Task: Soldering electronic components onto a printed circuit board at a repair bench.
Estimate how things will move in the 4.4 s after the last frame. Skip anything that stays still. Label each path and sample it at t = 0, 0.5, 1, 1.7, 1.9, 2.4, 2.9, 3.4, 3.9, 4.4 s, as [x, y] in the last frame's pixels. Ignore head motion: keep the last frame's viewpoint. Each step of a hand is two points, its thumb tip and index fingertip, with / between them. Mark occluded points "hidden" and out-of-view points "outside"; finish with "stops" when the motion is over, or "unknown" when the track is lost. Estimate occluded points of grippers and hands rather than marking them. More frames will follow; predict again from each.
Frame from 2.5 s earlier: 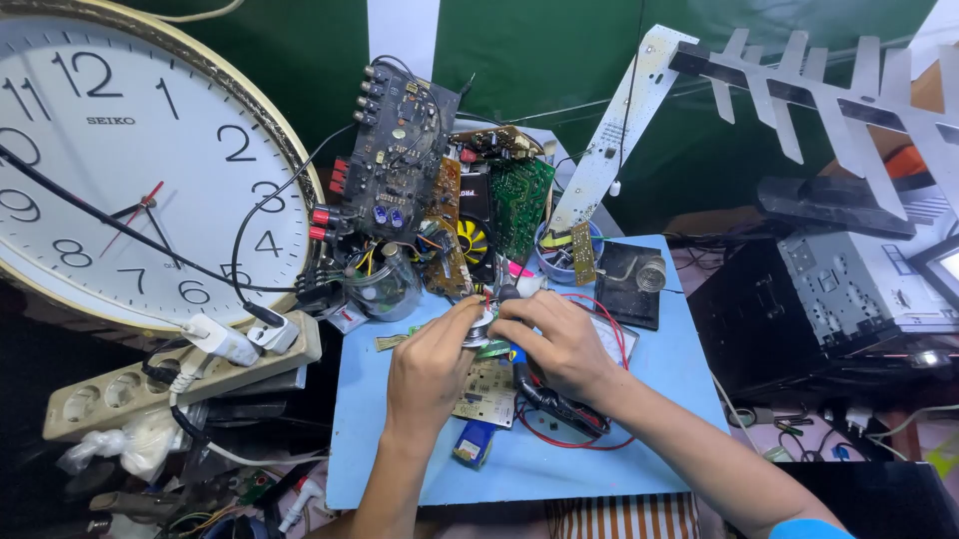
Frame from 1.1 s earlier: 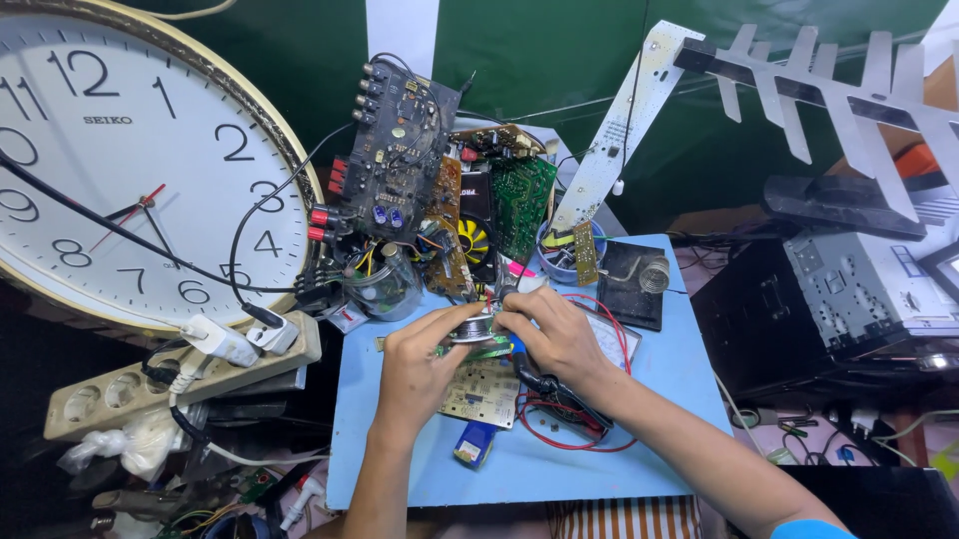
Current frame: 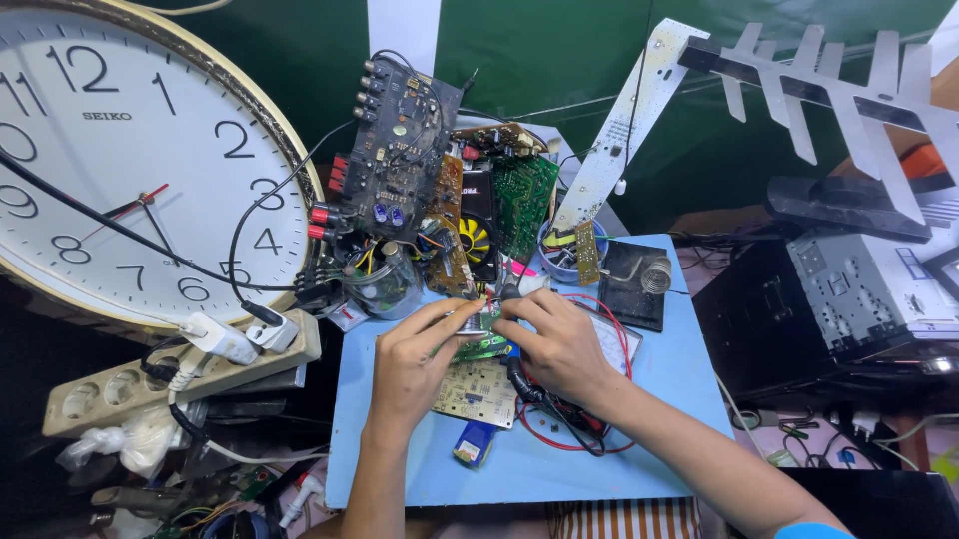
solder wire spool: [472, 325] [475, 312] [470, 301] [464, 292] [458, 294] [484, 320] [490, 323] [458, 297] [464, 294] [467, 297]
blue-handled soldering iron: [512, 344] [515, 344] [530, 337] [594, 289] [584, 303] [538, 356] [539, 357] [575, 318] [593, 308] [590, 311]
left hand: [474, 328]/[482, 301] [453, 314]/[481, 299] [445, 303]/[473, 290] [479, 304]/[467, 290] [475, 306]/[461, 295] [501, 331]/[477, 312] [509, 326]/[486, 315] [471, 306]/[449, 289] [477, 303]/[453, 285] [476, 303]/[456, 286]
right hand: [524, 319]/[499, 327] [512, 319]/[504, 326] [508, 314]/[506, 307] [600, 279]/[584, 284] [582, 297]/[574, 299] [516, 349]/[511, 345] [524, 337]/[517, 338] [552, 308]/[557, 307] [574, 299]/[581, 297] [570, 302]/[571, 305]

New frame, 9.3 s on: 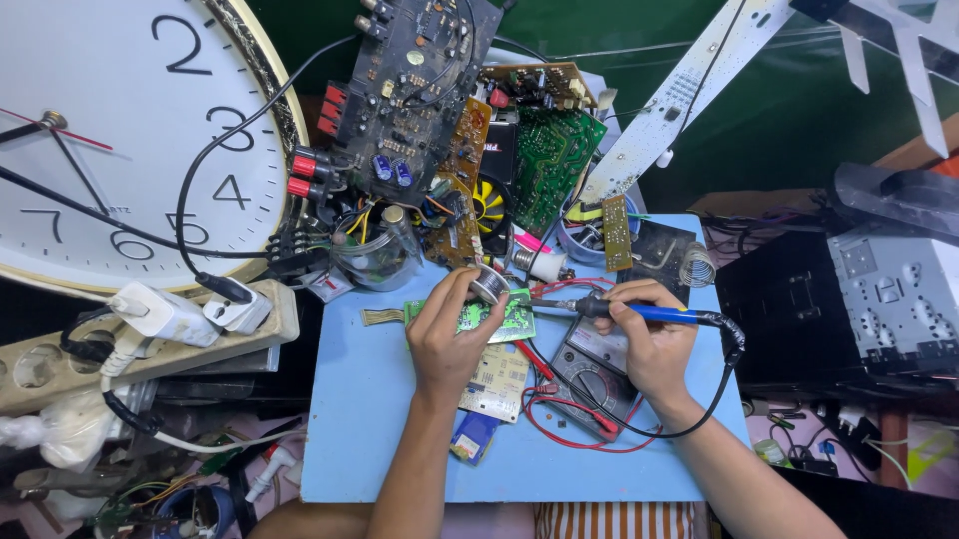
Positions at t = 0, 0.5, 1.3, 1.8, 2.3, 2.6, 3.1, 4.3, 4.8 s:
right hand: [613, 300]/[611, 305] [614, 298]/[612, 305] [616, 290]/[613, 305] [620, 288]/[615, 305] [623, 286]/[618, 305] [632, 285]/[626, 300] stops

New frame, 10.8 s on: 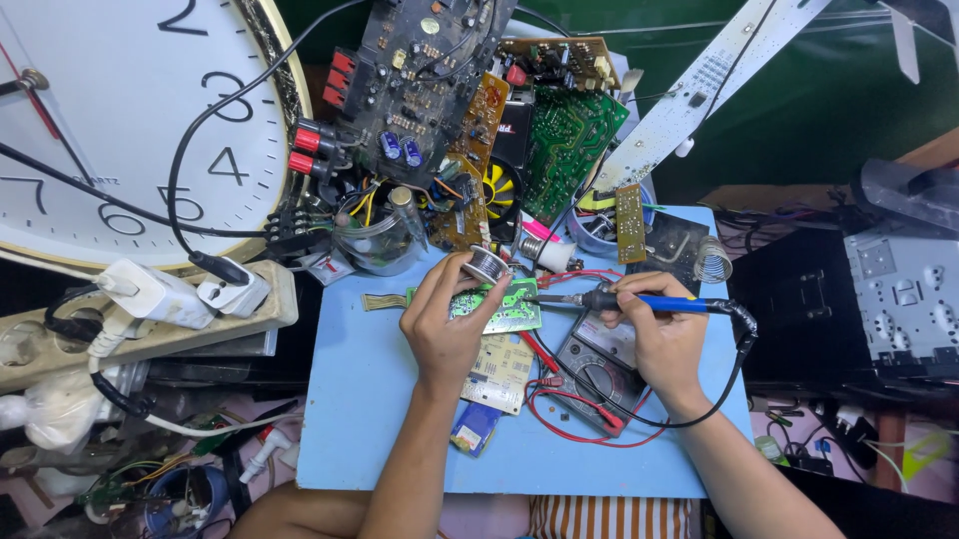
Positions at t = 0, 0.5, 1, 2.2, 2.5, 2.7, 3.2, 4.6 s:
solder wire spool: [485, 266] [487, 268] [489, 267] [490, 267] [490, 267] [490, 268] [490, 269] [455, 275]
left hand: [504, 278]/[467, 257] [504, 281]/[468, 257] [506, 280]/[472, 258] [506, 282]/[472, 258] [506, 282]/[472, 259] [506, 283]/[472, 260] [506, 283]/[472, 260] [468, 290]/[444, 262]

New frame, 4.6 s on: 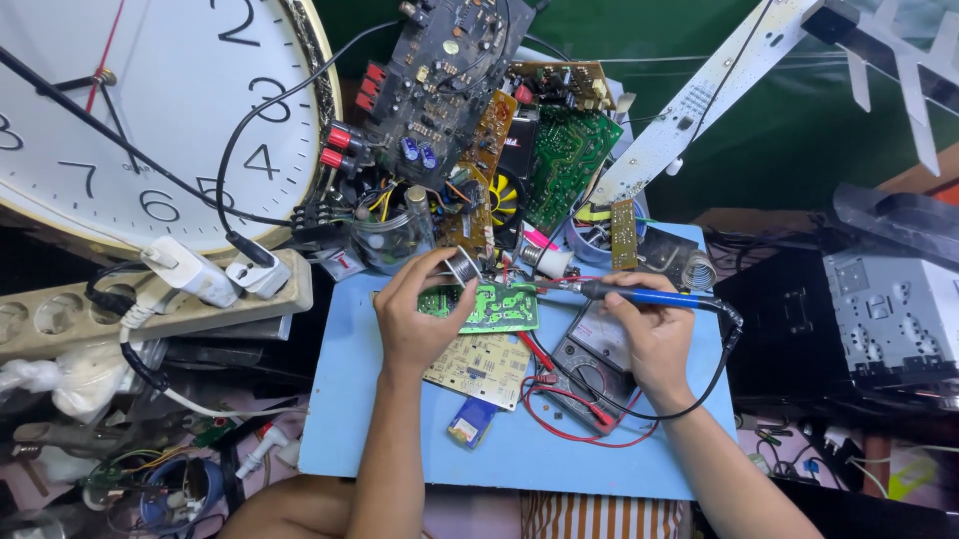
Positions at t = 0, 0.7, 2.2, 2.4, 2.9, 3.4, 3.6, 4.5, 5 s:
solder wire spool: [463, 268] [459, 268] [473, 263] [470, 263] [468, 265] [489, 289] [493, 297] [474, 293] [472, 292]
blue-handled soldering iron: [631, 293] [613, 288] [617, 285] [607, 286] [620, 303] [574, 332] [552, 339] [697, 342] [699, 311]
left hand: [474, 282]/[454, 255] [468, 288]/[453, 257] [481, 277]/[464, 250] [478, 279]/[464, 254] [472, 277]/[458, 256] [501, 304]/[481, 278] [502, 311]/[485, 283] [485, 303]/[466, 277] [485, 303]/[466, 279]
right hand: [610, 290]/[618, 282] [587, 290]/[598, 277] [608, 270]/[607, 277] [599, 276]/[598, 279] [609, 292]/[607, 292] [560, 326]/[547, 322] [529, 325]/[525, 316] [678, 310]/[680, 305] [681, 283]/[689, 271]

